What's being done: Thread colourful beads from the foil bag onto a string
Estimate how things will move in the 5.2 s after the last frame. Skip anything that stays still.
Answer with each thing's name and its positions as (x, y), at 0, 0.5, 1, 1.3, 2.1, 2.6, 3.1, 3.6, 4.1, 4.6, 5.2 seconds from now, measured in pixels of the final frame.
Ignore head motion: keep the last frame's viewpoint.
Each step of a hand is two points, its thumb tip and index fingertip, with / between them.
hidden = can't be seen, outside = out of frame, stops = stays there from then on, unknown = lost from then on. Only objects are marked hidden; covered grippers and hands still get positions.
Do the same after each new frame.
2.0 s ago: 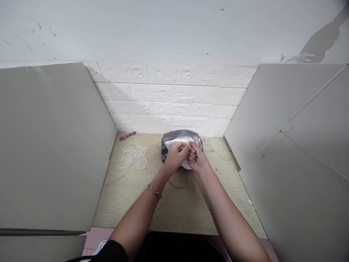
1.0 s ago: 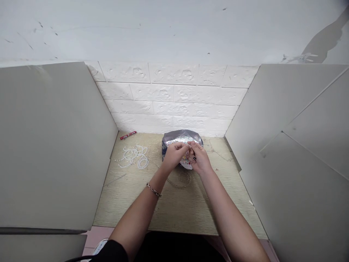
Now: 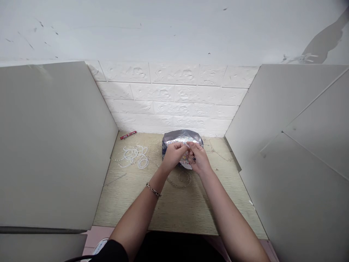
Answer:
right hand: (191, 142)/(188, 144) (190, 143)/(187, 144) (190, 143)/(187, 143) (191, 143)/(187, 146) (193, 142)/(188, 145) (191, 145)/(187, 148) (197, 142)/(197, 149) (189, 144)/(187, 148) (188, 146)/(184, 147) (189, 145)/(187, 148) (192, 148)/(192, 141)

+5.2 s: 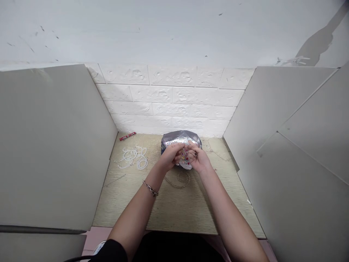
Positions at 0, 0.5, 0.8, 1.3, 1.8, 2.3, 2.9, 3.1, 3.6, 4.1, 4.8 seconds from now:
right hand: (190, 148)/(190, 142) (193, 141)/(187, 142) (194, 140)/(186, 139) (196, 140)/(187, 139) (195, 140)/(186, 139) (194, 140)/(185, 139) (194, 140)/(185, 139) (194, 140)/(185, 139) (194, 140)/(185, 139) (194, 140)/(184, 140) (191, 141)/(183, 141)

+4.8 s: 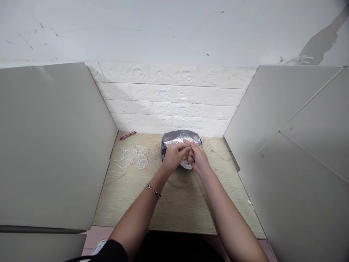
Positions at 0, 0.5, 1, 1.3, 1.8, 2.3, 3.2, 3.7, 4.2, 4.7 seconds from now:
left hand: (190, 148)/(192, 150) (187, 144)/(189, 148) (184, 143)/(183, 147) (183, 144)/(181, 150) (184, 143)/(184, 147) (185, 145)/(183, 149) (182, 148)/(178, 150) (182, 148)/(177, 150) (181, 148)/(178, 150) (185, 144)/(185, 150)
right hand: (192, 141)/(184, 140) (192, 143)/(189, 141) (185, 146)/(183, 143) stops

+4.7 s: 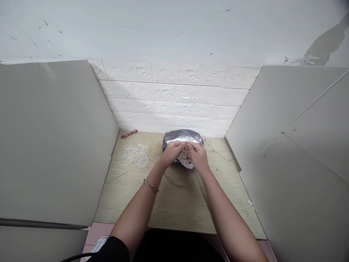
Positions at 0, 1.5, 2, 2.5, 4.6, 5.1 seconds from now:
thin string partly threaded with small beads: (179, 172) (182, 167) (184, 145) (182, 140) (177, 168) (177, 167)
left hand: (187, 143)/(186, 150) (183, 146)/(179, 155) (182, 138)/(186, 155) (180, 136)/(189, 153) (185, 141)/(184, 149) (184, 141)/(185, 148)
right hand: (188, 145)/(183, 142) (209, 135)/(203, 134) (242, 35)/(225, 50) (221, 2)/(204, 21) unknown

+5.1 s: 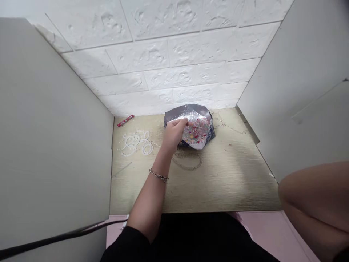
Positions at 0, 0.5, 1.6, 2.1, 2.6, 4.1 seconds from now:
thin string partly threaded with small beads: (183, 153) (184, 153) (188, 154) (187, 155) (187, 157) (189, 158)
left hand: (187, 120)/(190, 128) (187, 120)/(190, 129) (197, 125)/(199, 130) (194, 124)/(197, 130) (195, 129)/(191, 137) (195, 131)/(186, 136)

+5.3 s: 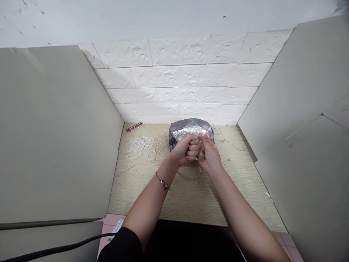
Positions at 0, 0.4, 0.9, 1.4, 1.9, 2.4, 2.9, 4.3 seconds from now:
left hand: (198, 139)/(191, 144) (199, 139)/(191, 144) (199, 139)/(191, 144) (199, 139)/(192, 145) (200, 138)/(192, 145) (200, 137)/(193, 145) (201, 136)/(201, 146) (204, 140)/(204, 147)
right hand: (206, 135)/(198, 138) (206, 135)/(198, 138) (207, 135)/(198, 138) (207, 135)/(198, 139) (206, 135)/(199, 139) (205, 136)/(202, 145) (204, 137)/(202, 147) (215, 132)/(211, 140)

